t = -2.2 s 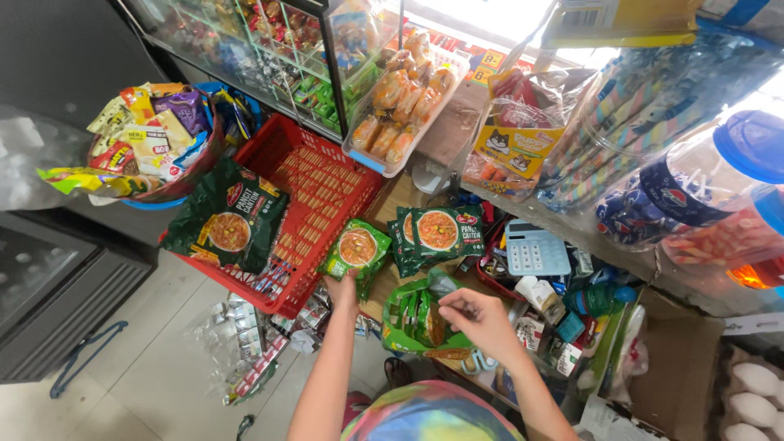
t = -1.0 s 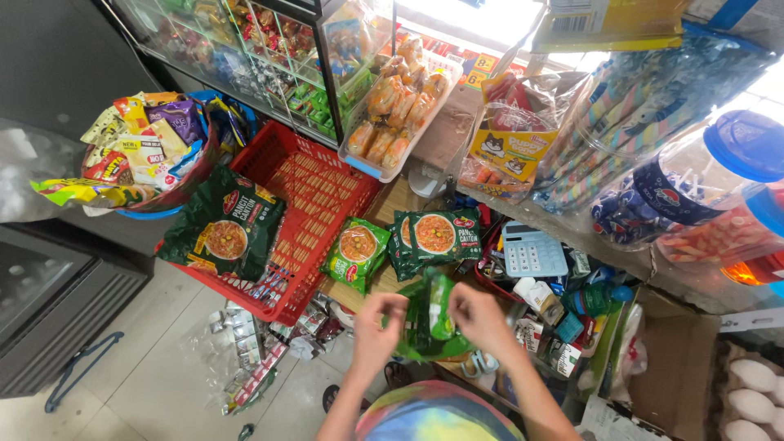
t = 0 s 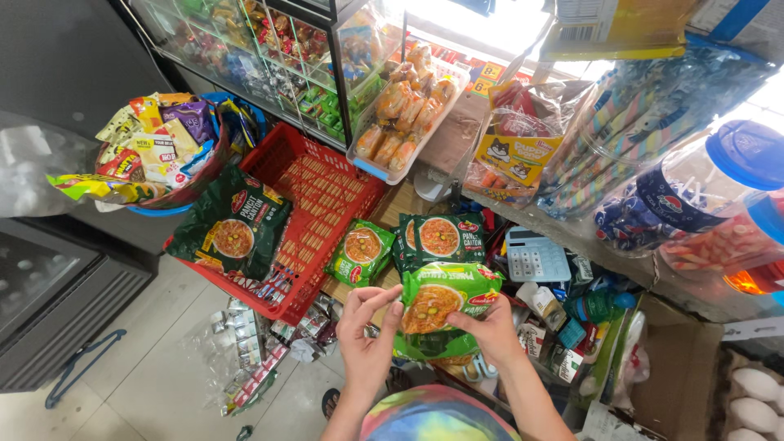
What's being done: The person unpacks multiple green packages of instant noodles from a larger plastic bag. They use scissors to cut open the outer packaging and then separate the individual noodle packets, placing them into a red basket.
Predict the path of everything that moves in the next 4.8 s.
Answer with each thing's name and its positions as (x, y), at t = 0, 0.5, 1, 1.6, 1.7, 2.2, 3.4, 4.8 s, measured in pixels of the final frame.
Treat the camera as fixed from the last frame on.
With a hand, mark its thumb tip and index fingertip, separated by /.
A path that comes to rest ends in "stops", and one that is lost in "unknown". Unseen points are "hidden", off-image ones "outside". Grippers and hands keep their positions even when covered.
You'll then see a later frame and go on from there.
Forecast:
light green instant noodle packet: (448, 298) (448, 304) (461, 295) (448, 289) (439, 304) (401, 286) (441, 286) (370, 237)
left hand: (398, 305)/(396, 288) (397, 311)/(390, 302) (399, 317)/(403, 313) (390, 309)/(372, 295) (404, 320)/(371, 272) (381, 296)/(365, 276) (377, 296)/(388, 292) (363, 254)/(354, 248)
right hand: (449, 317)/(451, 288) (451, 321)/(454, 290) (482, 308)/(471, 280) (460, 305)/(467, 277) (444, 320)/(454, 286) (476, 302)/(462, 270) (465, 296)/(462, 277) (455, 300)/(451, 287)

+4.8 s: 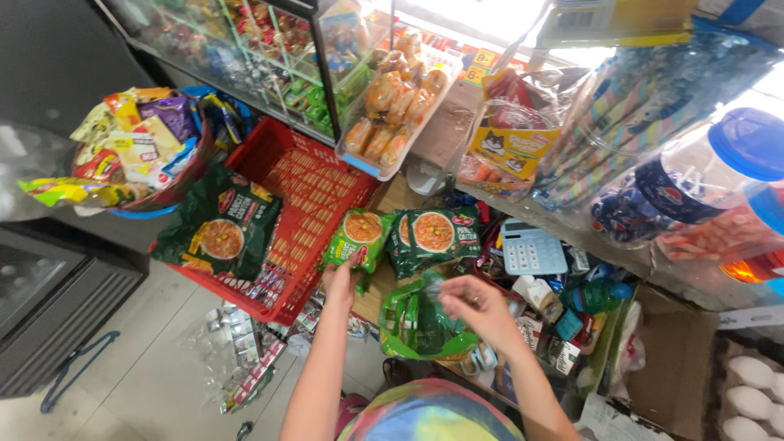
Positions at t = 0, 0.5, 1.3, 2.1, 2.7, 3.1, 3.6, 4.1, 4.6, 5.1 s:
green plastic noodle multipack bag: (424, 322) (424, 322) (406, 326) (427, 371) stops
light green instant noodle packet: (359, 240) (351, 257) stops
light green instant noodle packet: hidden (411, 319) (443, 308) (428, 288) (439, 302) (436, 299) (445, 286) (444, 300) (429, 299) (403, 314)
left hand: (354, 255)/(344, 249) (347, 272)/(335, 269) (397, 313)/(377, 285) (397, 318)/(407, 311) (397, 312)/(391, 294) (385, 309)/(381, 304) (402, 323)/(392, 318) (377, 302)/(375, 291) (358, 296)/(355, 294) (399, 321)/(377, 271)
right hand: (448, 302)/(443, 289) (407, 327)/(411, 308) (466, 301)/(474, 289) (470, 282)/(435, 277) (452, 314)/(452, 280) (462, 306)/(460, 275) (470, 298)/(468, 270) (472, 308)/(479, 275) (457, 309)/(461, 274) (451, 318)/(444, 265)

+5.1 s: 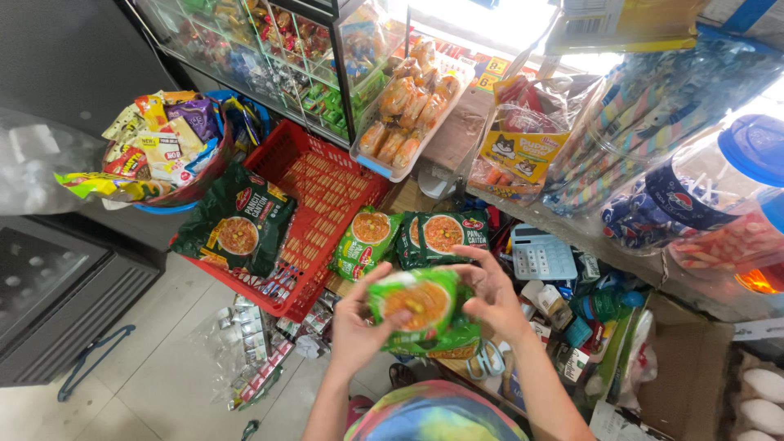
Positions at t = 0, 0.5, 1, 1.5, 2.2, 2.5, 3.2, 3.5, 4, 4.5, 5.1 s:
green plastic noodle multipack bag: (441, 339) (441, 339) (441, 339) (441, 339) (441, 339) (441, 339) (441, 339) (423, 298) (446, 315) (431, 342) (431, 342)
light green instant noodle packet: (414, 305) (425, 283) (420, 306) (449, 281) (424, 314) (358, 245) (371, 227) stops
light green instant noodle packet: hidden hidden hidden hidden hidden hidden hidden (443, 298) (478, 290) (478, 289) (444, 286)
left hand: (410, 313)/(389, 264) (390, 294)/(379, 273) (359, 282)/(363, 286) (392, 307)/(392, 303) (414, 334)/(408, 314) (354, 260)/(347, 253) (372, 293)/(359, 277) (369, 291)/(365, 276) (417, 323)/(422, 288) (418, 287)/(421, 281) (387, 277)/(393, 275)
right hand: (460, 311)/(455, 260) (439, 305)/(440, 286) (439, 323)/(437, 295) (470, 298)/(469, 276) (445, 326)/(443, 304) (462, 289)/(458, 275) (401, 319)/(414, 321) (453, 308)/(447, 300) (505, 287)/(508, 295) (524, 279)/(507, 260) (454, 309)/(463, 274)

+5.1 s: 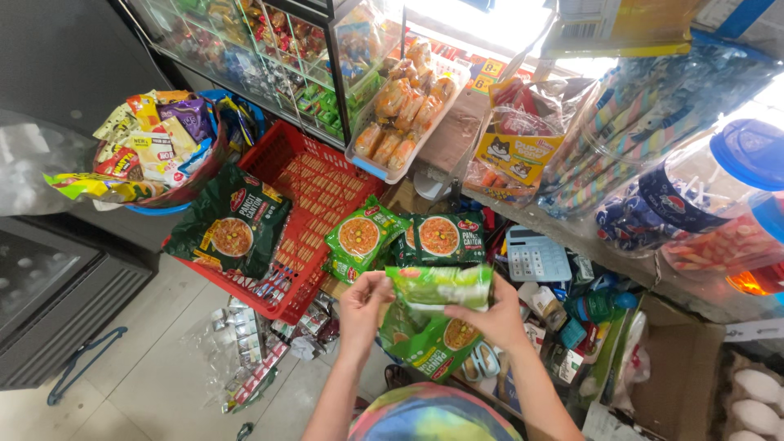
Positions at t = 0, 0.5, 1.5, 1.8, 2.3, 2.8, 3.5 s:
light green instant noodle packet: (441, 288) (373, 274) (331, 274) (360, 286) (357, 286) (367, 288) (378, 287)
left hand: (384, 279)/(390, 277) (368, 286)/(358, 274) (315, 289)/(313, 269) (345, 296)/(343, 281) (363, 303)/(346, 295) (371, 306)/(353, 294) (366, 304)/(358, 291)
right hand: (450, 310)/(460, 275) (441, 298)/(443, 280) (455, 295)/(446, 295) (416, 278)/(410, 274) (407, 286)/(411, 280) (421, 283)/(422, 269) (445, 273)/(449, 266)

